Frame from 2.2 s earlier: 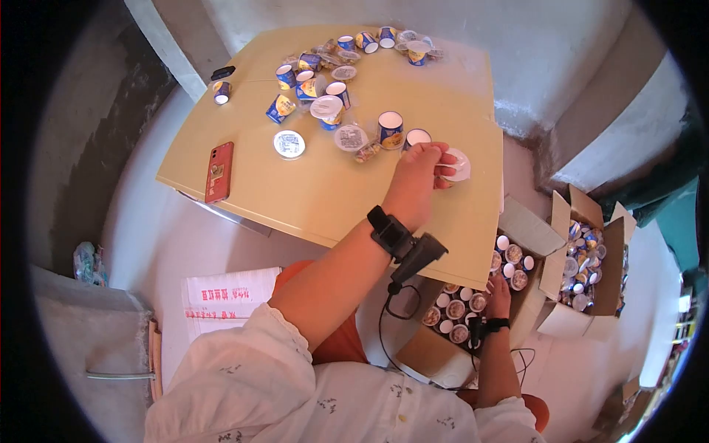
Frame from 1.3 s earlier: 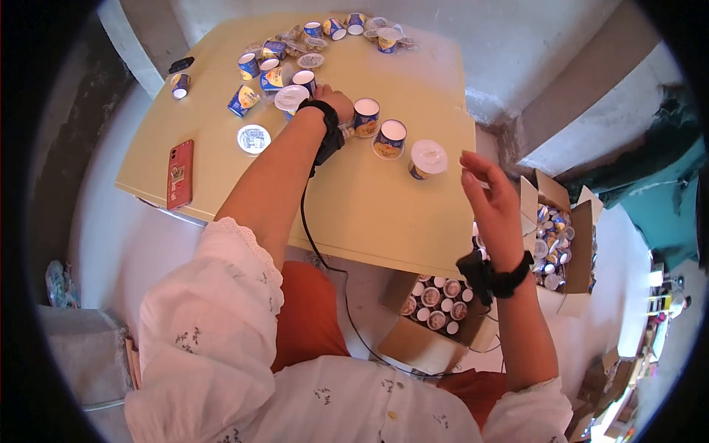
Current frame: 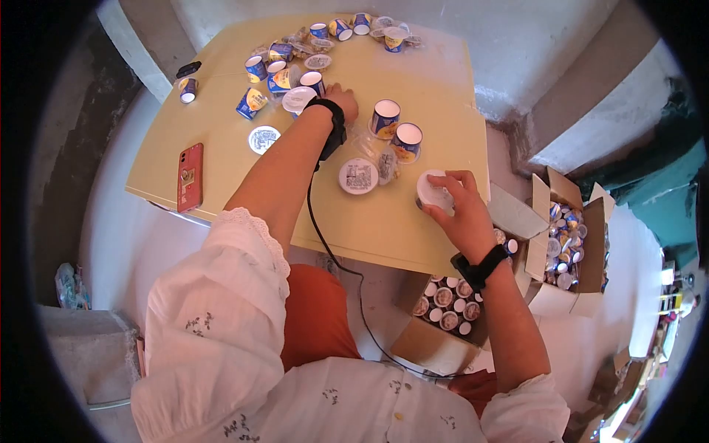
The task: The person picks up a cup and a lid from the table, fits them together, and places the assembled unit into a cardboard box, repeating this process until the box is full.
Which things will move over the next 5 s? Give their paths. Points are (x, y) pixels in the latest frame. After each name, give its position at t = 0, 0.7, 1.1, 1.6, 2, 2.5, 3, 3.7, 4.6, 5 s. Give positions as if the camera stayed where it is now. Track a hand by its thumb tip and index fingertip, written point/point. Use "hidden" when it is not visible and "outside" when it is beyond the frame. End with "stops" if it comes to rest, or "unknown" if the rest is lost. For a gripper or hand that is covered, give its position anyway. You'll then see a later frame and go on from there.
blue and yellow yogurt cup: (434, 190) (437, 216) stops
clear lid filled with cereal: (387, 166) (402, 170) (412, 176) (444, 179) (465, 170) (475, 186) (511, 199) (600, 278) hidden hidden
small clear plastic spoon: hidden hidden hidden hidden hidden hidden hidden (372, 157) (434, 176) (433, 173)
left hand: (346, 110)/(346, 97) (408, 174)/(403, 152) (402, 185)/(395, 156) (433, 175)/(429, 159) (381, 157)/(371, 152) (377, 163)/(368, 154) (377, 162)/(368, 160) (365, 135)/(354, 131) (435, 167)/(429, 167) (433, 165)/(426, 164)
right hand: (429, 208)/(435, 181) (433, 235)/(444, 204) (431, 236)/(445, 202) (443, 185)/(457, 161) (473, 170)/(473, 164) (480, 185)/(482, 178) (517, 198)/(517, 189) (618, 251)/(610, 237) (693, 251)/(688, 233) unknown

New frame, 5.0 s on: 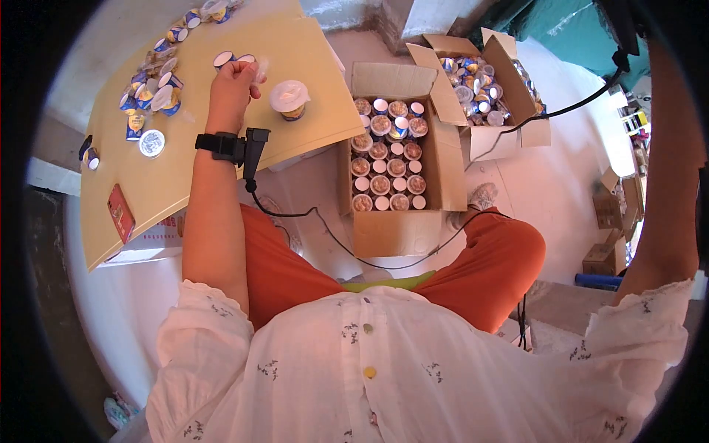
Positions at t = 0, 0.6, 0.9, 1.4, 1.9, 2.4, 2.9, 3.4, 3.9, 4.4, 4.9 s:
blue and yellow yogurt cup: (289, 100) (289, 100) (289, 100) (289, 100) (289, 100) (289, 107) (289, 106) (289, 106) (285, 101) (325, 95) (398, 121)
clear lid filled with cereal: hidden (373, 18) (340, 52) (297, 67) (283, 89) (285, 93) (285, 93) (285, 94) (287, 93) (352, 83) (427, 114)
small clear plastic spoon: (260, 70) (277, 92) (286, 90) (288, 92) hidden hidden hidden hidden hidden hidden hidden
left hand: (254, 63)/(253, 69) (272, 86)/(273, 83) (283, 90)/(284, 87) (277, 91)/(274, 89) (268, 82)/(271, 87) (280, 90)/(275, 87) (281, 93)/(278, 91) (282, 96)/(277, 92) (298, 116)/(288, 94) (337, 96)/(335, 81) (417, 118)/(405, 111)

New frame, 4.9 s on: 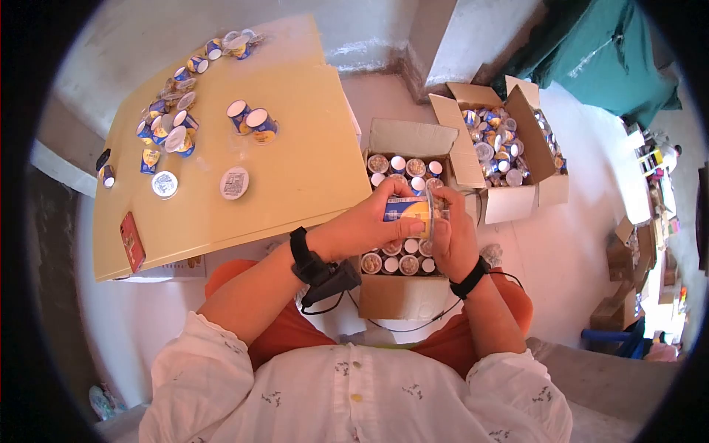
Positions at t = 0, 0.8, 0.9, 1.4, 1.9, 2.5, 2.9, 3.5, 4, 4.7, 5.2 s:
blue and yellow yogurt cup: (407, 213) (426, 231) (426, 232) (421, 204) (430, 213) (430, 200) (428, 203) (435, 196) (428, 199) (436, 177) (428, 170)
clear lid filled with cereal: (436, 213) (456, 231) (456, 231) (454, 205) (462, 214) (460, 201) (449, 206) (445, 196) (435, 200) (444, 179) (440, 188)
left hand: (424, 222)/(415, 204) (435, 250)/(434, 212) (433, 252)/(435, 210) (440, 219)/(432, 184) (448, 209)/(442, 201) (445, 208)/(433, 191) (438, 194)/(440, 183) (439, 187)/(440, 177) (442, 195)/(444, 181) (445, 180)/(441, 163) (441, 198)/(433, 158)
right hand: (436, 217)/(437, 191) (454, 230)/(454, 209) (456, 228)/(451, 210) (453, 208)/(456, 190) (454, 221)/(464, 196) (459, 203)/(466, 187) (427, 226)/(459, 182) (448, 211)/(464, 174) (440, 207)/(442, 181) (459, 182)/(445, 172) (460, 183)/(446, 167)

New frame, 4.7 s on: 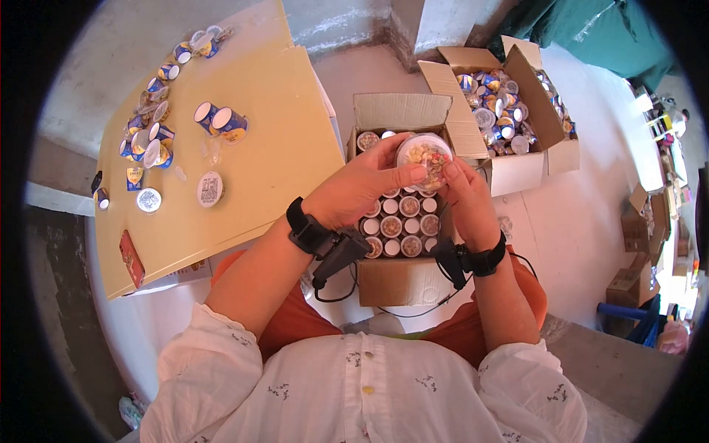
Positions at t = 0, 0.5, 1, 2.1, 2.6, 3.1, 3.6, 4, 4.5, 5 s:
blue and yellow yogurt cup: (419, 158) (409, 150) (420, 170) (402, 185) (394, 184) (409, 185) hidden hidden hidden hidden
clear lid filled with cereal: (425, 162) (422, 173) (405, 188) hidden hidden hidden hidden hidden hidden hidden
blue and yellow yogurt cup: (229, 123) (229, 123) (229, 123) (229, 123) (229, 123) (229, 123) (229, 123) (229, 123) (225, 127) (260, 115)
left hand: (421, 166)/(422, 142) (420, 188)/(412, 136) (416, 198)/(415, 145) (282, 103)/(287, 95) (291, 107)/(296, 100) (274, 110)/(280, 105) (205, 131)/(207, 125) (207, 164)/(191, 156) (219, 167)/(212, 156) (221, 162)/(213, 162)
right hand: (444, 164)/(429, 151) (446, 165)/(430, 145) (415, 187)/(417, 164) (391, 191)/(407, 179) (383, 190)/(401, 174) (392, 192)/(411, 179) (423, 158)/(431, 150) (338, 102)/(337, 83) (216, 138)/(203, 122) (251, 110)/(251, 99)

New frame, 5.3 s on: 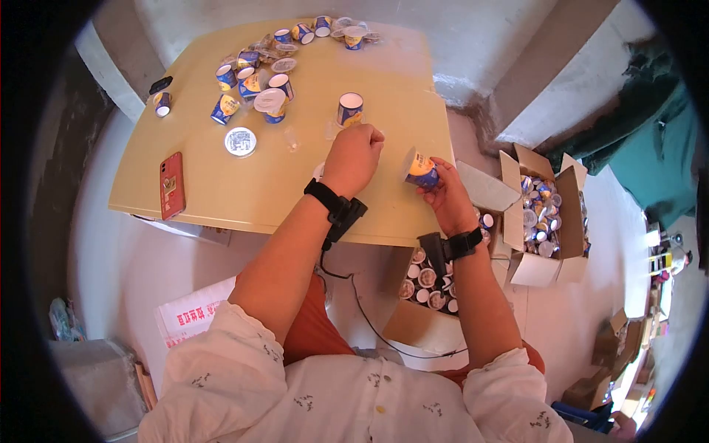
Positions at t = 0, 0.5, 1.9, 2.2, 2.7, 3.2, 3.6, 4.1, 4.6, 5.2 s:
blue and yellow yogurt cup: (420, 169) (417, 174) (408, 177) (407, 175) (405, 179) (405, 179) (406, 180) (406, 183) stops
clear lid filled with cereal: (320, 172) (320, 172) (320, 172) (341, 176) (376, 135) (412, 158) (409, 169) (407, 172) stops
left hand: (379, 144)/(375, 139) (410, 167)/(405, 170) (400, 161)/(385, 155) (347, 189)/(334, 156) (397, 149)/(363, 123) (425, 180)/(399, 141) (421, 195)/(399, 154) (420, 194)/(399, 155) (413, 196)/(396, 157) (409, 197)/(391, 159)
right hand: (438, 166)/(430, 160) (440, 172)/(423, 172) (418, 164)/(413, 171) (419, 164)/(413, 169) (429, 165)/(422, 168) (435, 160)/(427, 153) (428, 171)/(426, 160) (424, 176)/(424, 160) (424, 177)/(423, 162) (413, 178)/(421, 164)

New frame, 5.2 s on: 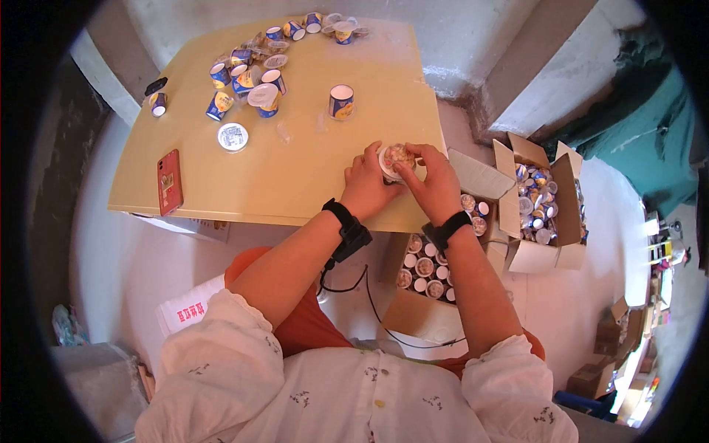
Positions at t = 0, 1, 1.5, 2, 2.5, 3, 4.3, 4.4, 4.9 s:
blue and yellow yogurt cup: (392, 169) (486, 228) (506, 250) (502, 257) (508, 242) (510, 251) (513, 240) (512, 239) (518, 236)
clear lid filled with cereal: (398, 161) (509, 236) (526, 258) (520, 261) (529, 250) (529, 256) (532, 247) (531, 246) (537, 243)
left hand: (401, 183)/(382, 147) (498, 251)/(492, 218) (509, 272)/(511, 241) (499, 279)/(512, 247) (521, 246)/(512, 236) (515, 267)/(520, 238) (523, 243)/(516, 230) (522, 238)/(514, 234) (526, 243)/(524, 226)
right hand: (404, 163)/(411, 149) (517, 231)/(509, 220) (532, 255)/(527, 242) (527, 260)/(520, 247) (535, 249)/(530, 236) (536, 254)/(524, 241) (540, 246)/(533, 234) (539, 245)/(534, 233) (542, 241)/(539, 226)

